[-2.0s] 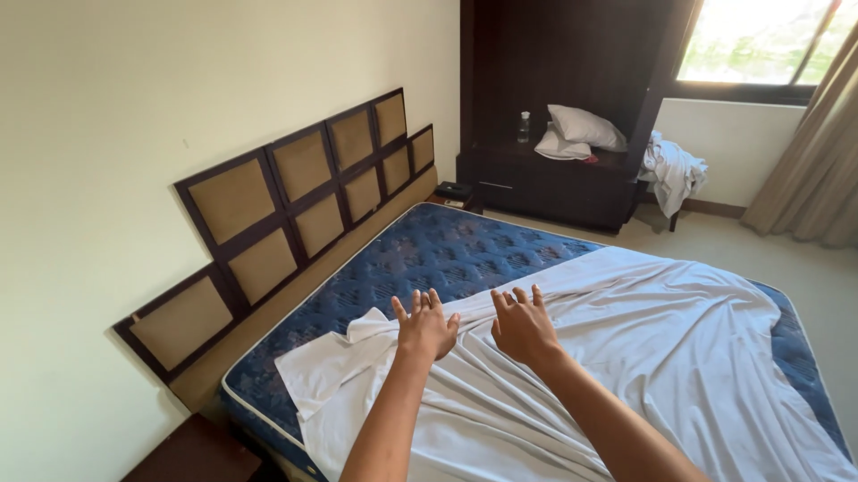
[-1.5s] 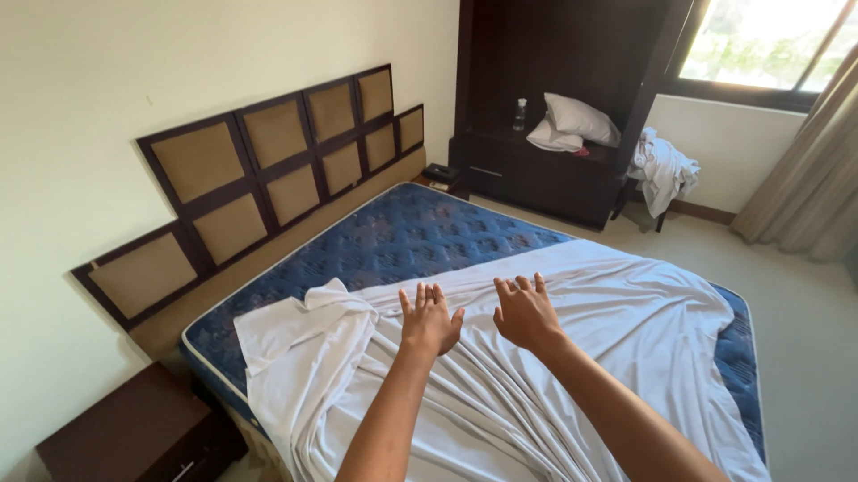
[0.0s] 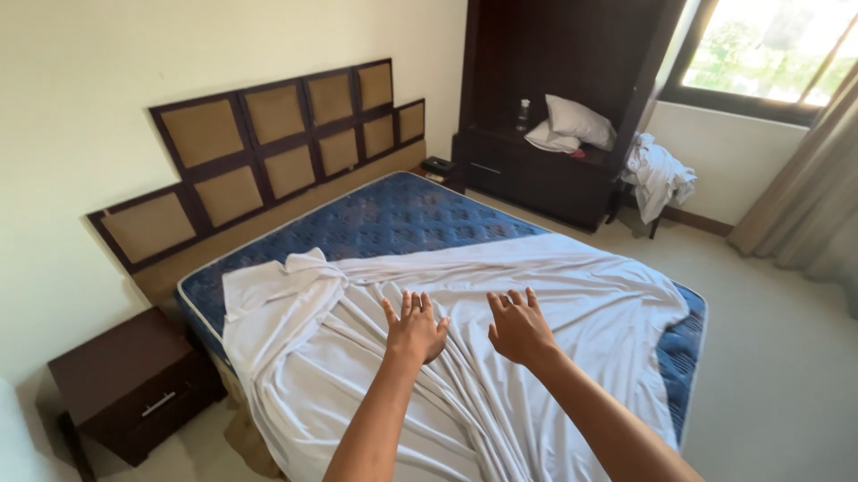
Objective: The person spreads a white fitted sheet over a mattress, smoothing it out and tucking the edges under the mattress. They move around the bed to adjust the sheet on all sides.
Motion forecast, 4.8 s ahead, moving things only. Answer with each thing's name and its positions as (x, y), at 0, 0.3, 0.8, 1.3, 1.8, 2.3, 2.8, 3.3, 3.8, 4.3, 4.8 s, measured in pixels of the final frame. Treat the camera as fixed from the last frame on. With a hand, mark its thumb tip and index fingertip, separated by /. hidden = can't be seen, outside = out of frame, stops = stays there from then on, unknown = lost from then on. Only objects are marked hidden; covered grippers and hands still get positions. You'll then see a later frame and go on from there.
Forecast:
left hand: (446, 319)/(424, 292) (474, 344)/(447, 316) (499, 418)/(468, 381) (513, 438)/(475, 397) outside/(509, 451) outside outside outside outside outside outside
right hand: (493, 326)/(494, 292) (529, 348)/(528, 311) (558, 424)/(556, 381) (572, 450)/(563, 404) (624, 468)/(607, 424) outside/(626, 454) outside outside/(683, 452) outside/(688, 468) outside/(646, 464) outside/(580, 477)

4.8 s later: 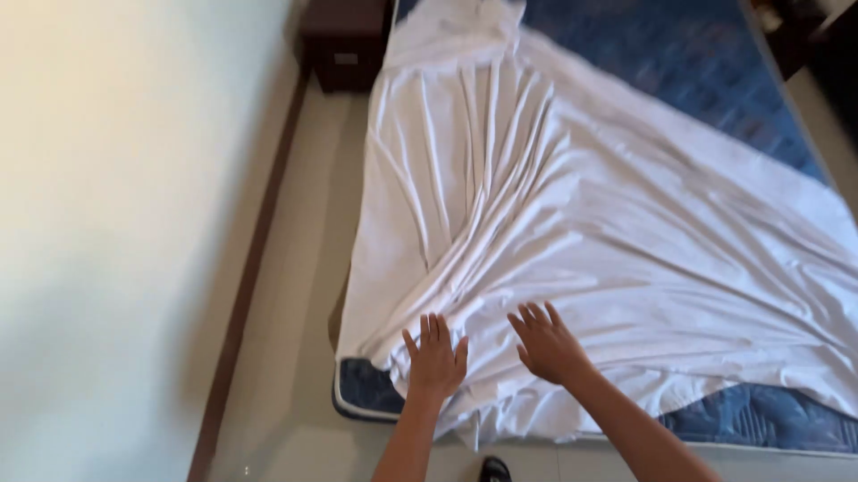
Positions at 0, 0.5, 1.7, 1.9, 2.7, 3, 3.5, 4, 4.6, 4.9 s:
white bed sheet: (570, 228) (570, 228) (516, 230) (511, 223) (522, 264) (534, 278) (535, 282) (528, 292) (541, 318) (535, 310)
left hand: (464, 349)/(439, 326) (435, 332)/(408, 317) (421, 315)/(395, 303) (419, 310)/(393, 298) (432, 280)/(400, 278) (447, 278)/(417, 272) (454, 280)/(433, 266) (452, 329)/(424, 312) (433, 291)/(425, 283) (429, 291)/(418, 277)
right hand: (522, 355)/(515, 321) (474, 337)/(468, 316) (431, 303)/(425, 276) (431, 301)/(425, 273) (438, 294)/(426, 273) (453, 290)/(442, 266) (459, 287)/(450, 262) (462, 338)/(444, 311) (443, 297)/(429, 287) (440, 295)/(424, 285)

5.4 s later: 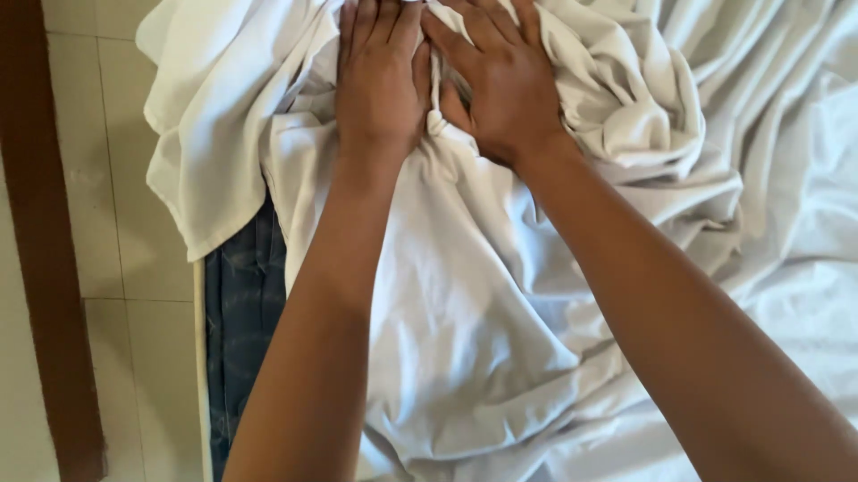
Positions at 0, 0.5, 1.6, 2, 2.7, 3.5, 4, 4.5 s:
white bed sheet: (630, 161) outside (736, 77) (715, 83) (731, 277) (721, 219) (779, 149) (779, 226)
left hand: (425, 43)/outside (464, 208)/(439, 139) (439, 224)/(442, 159) (446, 193)/(444, 129) (414, 296)/(385, 243) (410, 243)/(391, 198) (314, 187)/(321, 138) (268, 216)/(268, 169)
right hand: (448, 77)/(427, 12) (497, 188)/(507, 117) (472, 176)/(495, 110) (476, 154)/(507, 89) (452, 281)/(487, 238) (460, 289)/(504, 251) (320, 265)/(392, 239) (349, 266)/(386, 218)

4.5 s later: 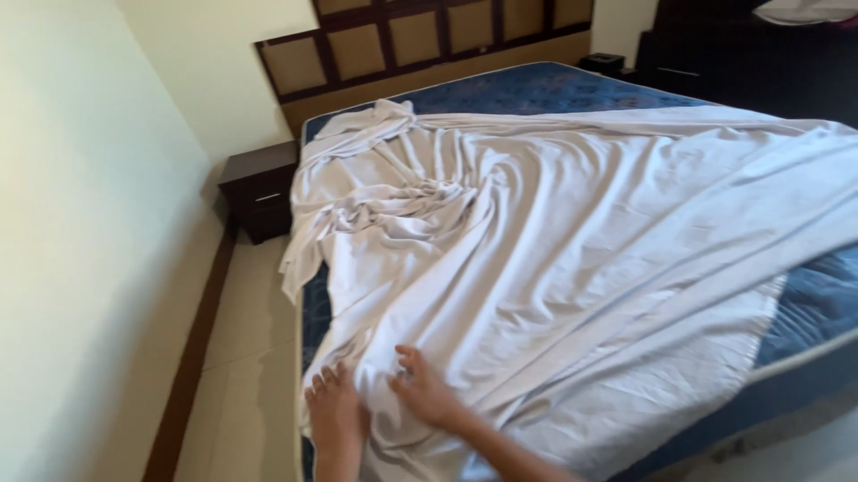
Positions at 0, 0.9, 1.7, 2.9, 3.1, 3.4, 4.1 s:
white bed sheet: (523, 234) (521, 246) (487, 247) (483, 243) (482, 237) (482, 238) (480, 256)
left hand: (352, 390)/(346, 363) (588, 466)/(596, 404) outside/(452, 468) (509, 373)/(492, 343) (540, 380)/(528, 342) (534, 380)/(536, 356) (536, 413)/(536, 371)
right hand: (396, 373)/(403, 345) (591, 382)/(605, 321) (485, 470)/(460, 418) (560, 323)/(550, 287) (562, 322)/(556, 286) (564, 326)/(558, 288) (580, 358)/(583, 312)

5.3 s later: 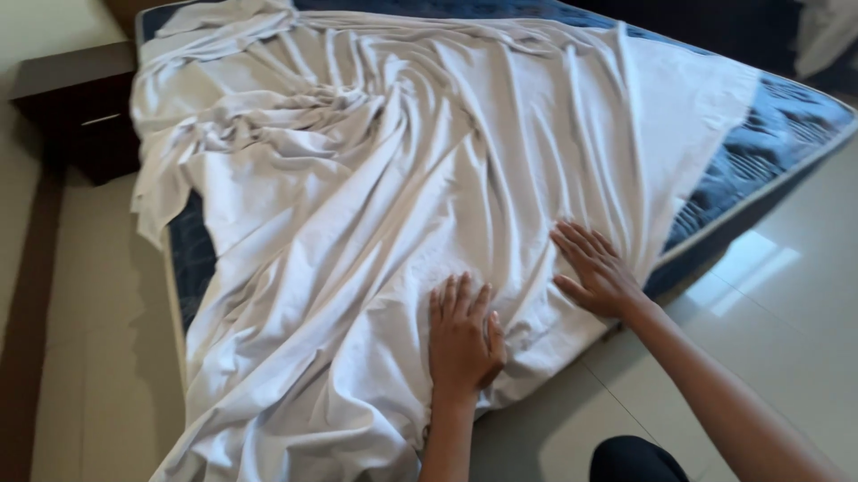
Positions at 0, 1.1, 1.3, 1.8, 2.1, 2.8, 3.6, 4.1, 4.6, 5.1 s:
white bed sheet: (429, 174) (506, 132) (523, 142) (534, 106) (538, 89) (511, 41) (500, 60) (521, 82) (595, 77) (635, 70)
left hand: (492, 317)/(484, 284) (465, 314)/(465, 283) (469, 293)/(460, 280) (647, 163)/(623, 143) (625, 110)/(611, 91) (612, 66)/(595, 58) (608, 67)/(596, 58) (628, 95)/(614, 88) (676, 128)/(652, 114) (733, 133)/(689, 127)
right hand: (554, 277)/(553, 231) (586, 268)/(559, 232) (634, 236)/(608, 206) (668, 137)/(662, 115) (634, 103)/(629, 87) (613, 73)/(604, 62) (616, 65)/(607, 51) (614, 77)/(605, 62) (667, 107)/(642, 82) (704, 119)/(681, 108)

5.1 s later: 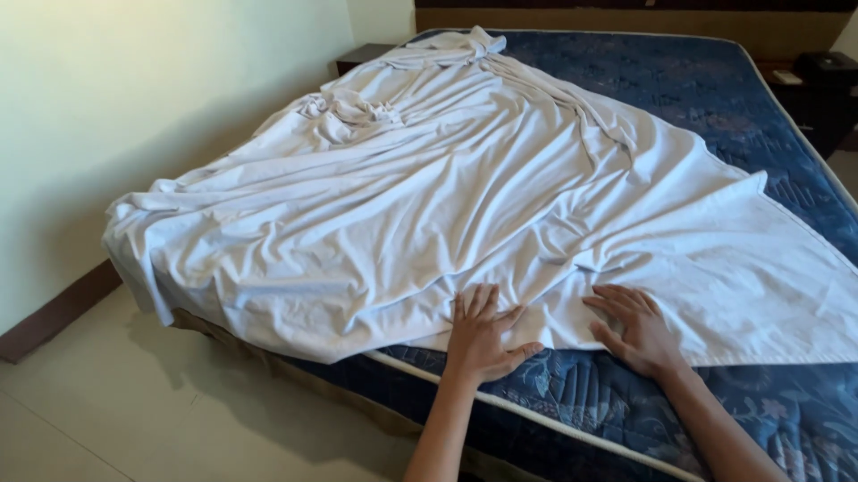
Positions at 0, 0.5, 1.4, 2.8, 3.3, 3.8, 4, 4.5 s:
white bed sheet: (449, 194) (459, 198) (484, 217) (449, 170) (417, 189) (414, 199) (422, 193) (380, 198)
left hand: (542, 346)/(523, 305) (524, 336)/(537, 320) (676, 434)/(676, 388) (600, 307)/(601, 285) (655, 351)/(650, 310) (477, 315)/(459, 282) (420, 315)/(398, 284) (400, 314)/(382, 285)
right hand: (592, 328)/(586, 298) (608, 329)/(605, 315) (790, 418)/(790, 399) unknown

